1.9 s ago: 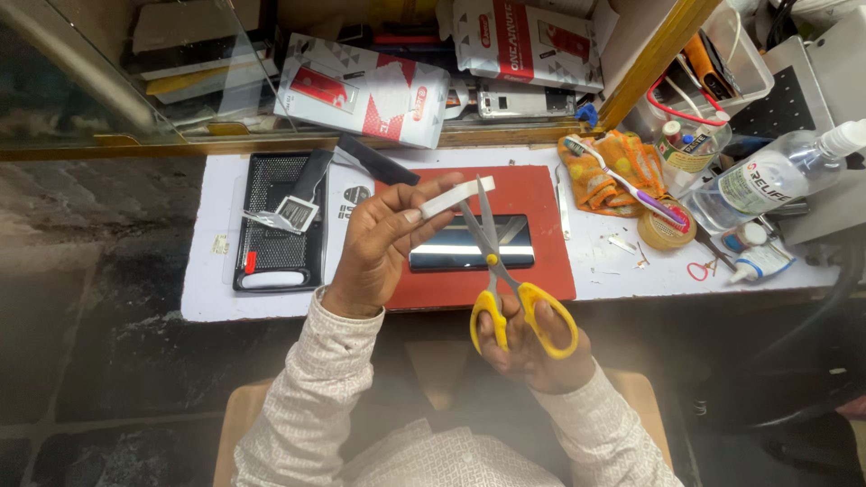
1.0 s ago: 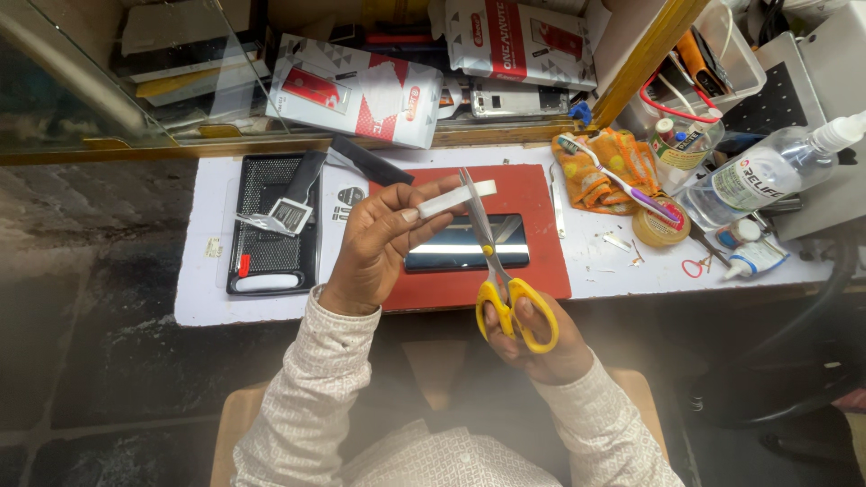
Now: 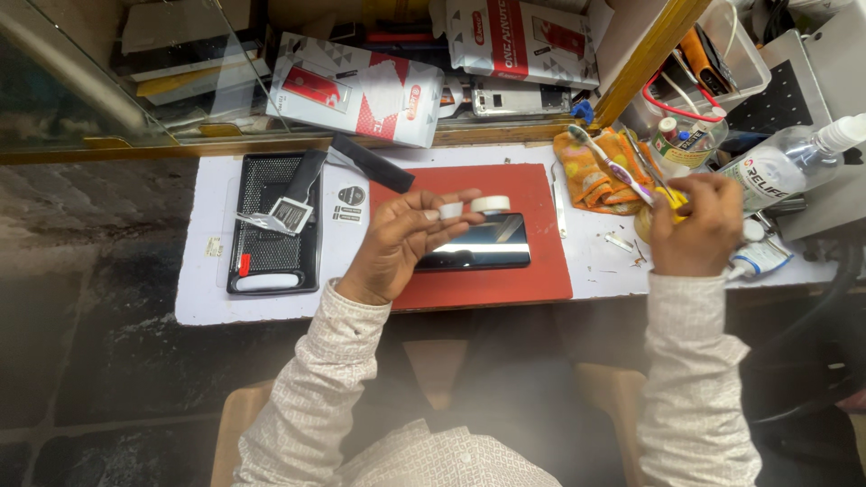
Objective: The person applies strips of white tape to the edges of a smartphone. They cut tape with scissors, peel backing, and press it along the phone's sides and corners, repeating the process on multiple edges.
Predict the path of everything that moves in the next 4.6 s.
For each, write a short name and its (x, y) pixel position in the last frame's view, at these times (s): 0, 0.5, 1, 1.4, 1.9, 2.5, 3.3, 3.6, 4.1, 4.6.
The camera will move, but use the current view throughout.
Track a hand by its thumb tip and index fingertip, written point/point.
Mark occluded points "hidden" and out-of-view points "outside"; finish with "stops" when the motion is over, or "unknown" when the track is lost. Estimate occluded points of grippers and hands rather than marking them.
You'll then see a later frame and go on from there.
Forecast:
small white tape roll: (490, 204) (544, 227) (607, 221) stops
short white tape strip: (451, 210) (470, 231) (472, 226) (475, 232) (495, 218) (531, 188) (473, 207) (458, 215) (450, 219) (451, 219)
left hand: (434, 212)/(440, 219) (456, 233)/(464, 236) (467, 230)/(468, 228) (467, 235)/(466, 232) (433, 253)/(403, 194) (443, 246)/(416, 217) (425, 210)/(438, 216) (435, 214)/(438, 218) stops
right hand: (658, 199)/(670, 187) (554, 241)/(553, 228) (527, 256)/(540, 238) (478, 238)/(482, 227) (507, 232)/(515, 208) (508, 247)/(552, 195) (492, 245)/(495, 208) (479, 250)/(479, 215) (497, 241)/(497, 210) (445, 236)/(466, 208)

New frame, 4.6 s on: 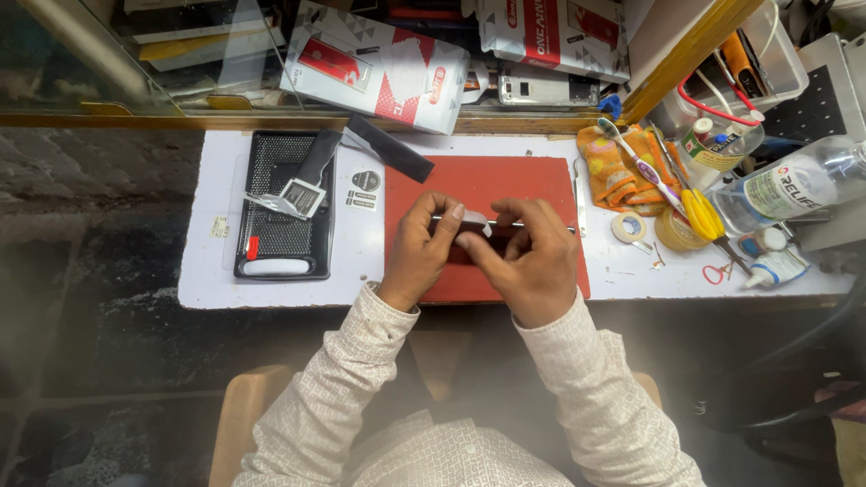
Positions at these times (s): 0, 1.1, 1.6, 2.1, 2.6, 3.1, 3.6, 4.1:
short white tape strip: (475, 219) (484, 217) (481, 209) (500, 219) (519, 178) (518, 173) (489, 214) (481, 224)
left hand: (459, 210)/(459, 217) (463, 210)/(459, 214) (461, 210)/(459, 203) (456, 223)/(453, 205) stops
right hand: (471, 240)/(496, 211) (505, 218)/(505, 216) (506, 212)/(505, 212) (516, 209)/(517, 212) (533, 177)/(531, 180) (533, 173)/(530, 177) (503, 218)/(513, 215) (502, 225)/(509, 219)

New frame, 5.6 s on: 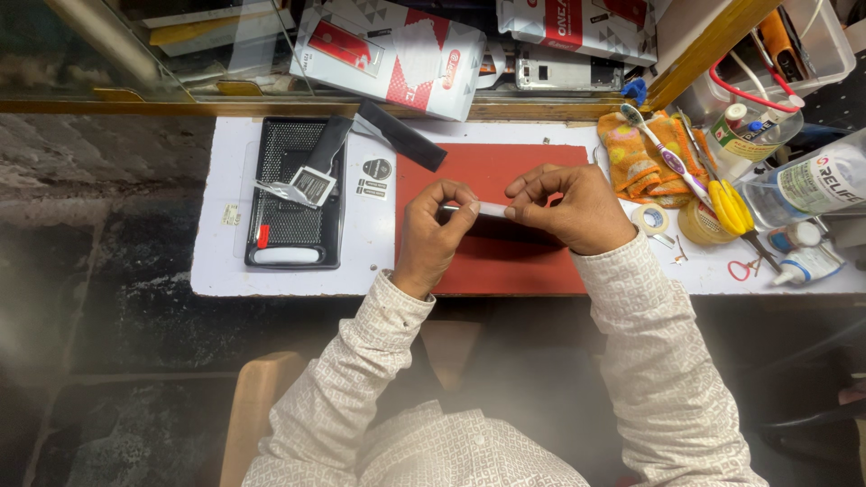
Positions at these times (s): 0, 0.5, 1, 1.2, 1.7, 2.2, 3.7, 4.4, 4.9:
short white tape strip: (492, 210) (491, 208) (491, 209) (491, 209) (491, 209) (490, 209) (497, 193) (497, 196) (497, 202)
left hand: (475, 205)/(473, 206) (475, 206)/(470, 209) (474, 205)/(470, 208) (475, 204)/(469, 208) (474, 206)/(470, 207) (475, 210)/(469, 209) (488, 186)/(459, 184) (488, 190)/(460, 188) (497, 200)/(461, 201)
right hand: (513, 214)/(516, 211) (513, 213)/(517, 210) (512, 212)/(519, 211) (512, 212)/(519, 211) (511, 211)/(519, 211) (512, 213)/(520, 211) (512, 194)/(514, 191) (518, 191)/(516, 190) (523, 195)/(520, 195)

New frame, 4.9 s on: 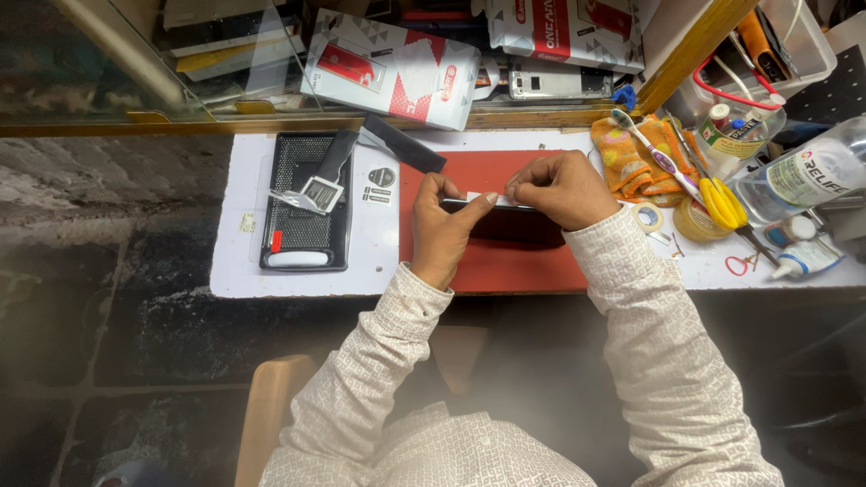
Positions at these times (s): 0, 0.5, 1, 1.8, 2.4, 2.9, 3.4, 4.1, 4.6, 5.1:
left hand: (491, 196)/(458, 198) (491, 197)/(459, 200) (491, 197)/(458, 197) (477, 195)/(454, 199) (473, 193)/(456, 199) (471, 193)/(457, 198) (466, 192)/(455, 199) stops
right hand: (517, 192)/(514, 193) (520, 189)/(516, 191) (520, 186)/(517, 183) (512, 232)/(495, 207) (529, 230)/(515, 209) (523, 229)/(510, 209) (515, 231)/(503, 208) (498, 230)/(487, 209) (490, 232)/(481, 209) (484, 229)/(477, 209)

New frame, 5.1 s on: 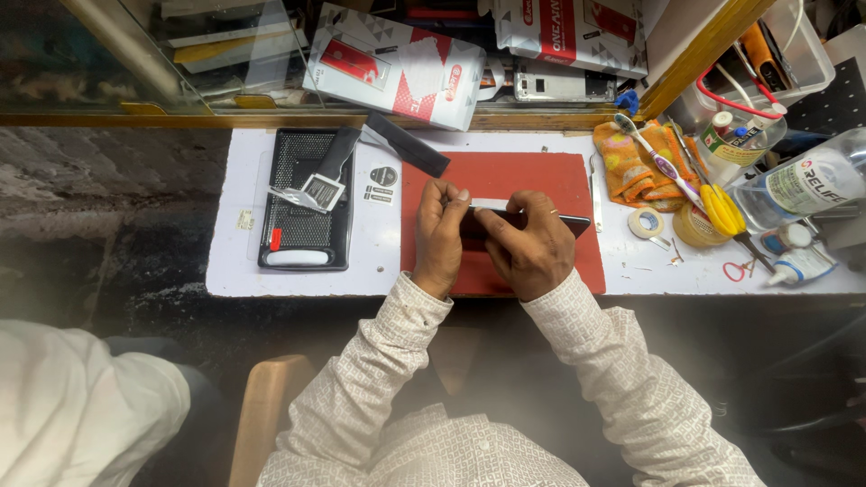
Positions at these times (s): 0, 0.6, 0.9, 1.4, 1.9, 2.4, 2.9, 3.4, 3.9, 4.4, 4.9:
right hand: (487, 231)/(482, 211) (506, 236)/(496, 213) (515, 237)/(506, 214) (528, 239)/(519, 216) (522, 241)/(514, 215) (496, 233)/(486, 212) (492, 230)/(483, 211) (509, 235)/(498, 213) (529, 239)/(520, 215) (508, 236)/(498, 213) (515, 232)/(507, 212)

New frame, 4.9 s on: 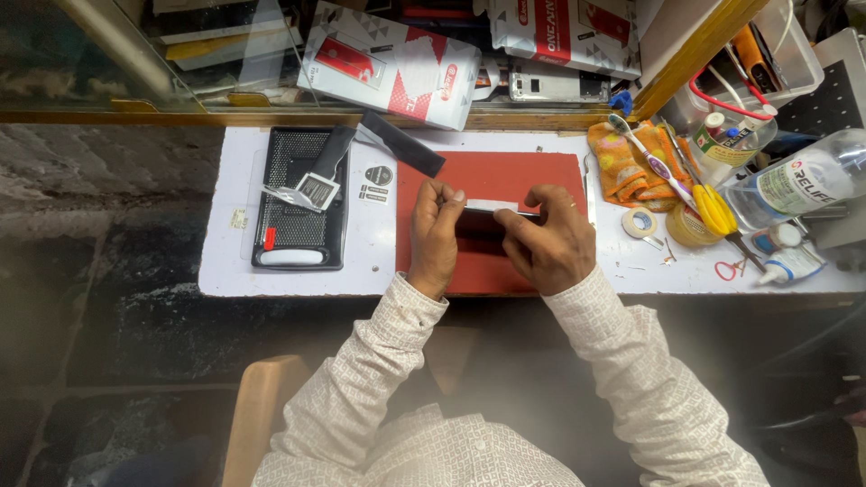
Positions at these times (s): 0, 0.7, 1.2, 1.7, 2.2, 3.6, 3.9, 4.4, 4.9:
left hand: (459, 192)/(451, 204) (458, 193)/(452, 203) (460, 195)/(452, 203) (457, 195)/(451, 204) (455, 194)/(451, 203) (455, 194)/(451, 203) (454, 194)/(450, 202) (469, 198)/(472, 196) (464, 195)/(476, 204)
right hand: (512, 233)/(504, 212) (513, 212)/(501, 207) (514, 211)/(495, 204) (494, 210)/(479, 206) (508, 211)/(487, 206) (518, 208)/(508, 198) (472, 212)/(473, 201) (514, 223)/(514, 208) (520, 216)/(514, 195)

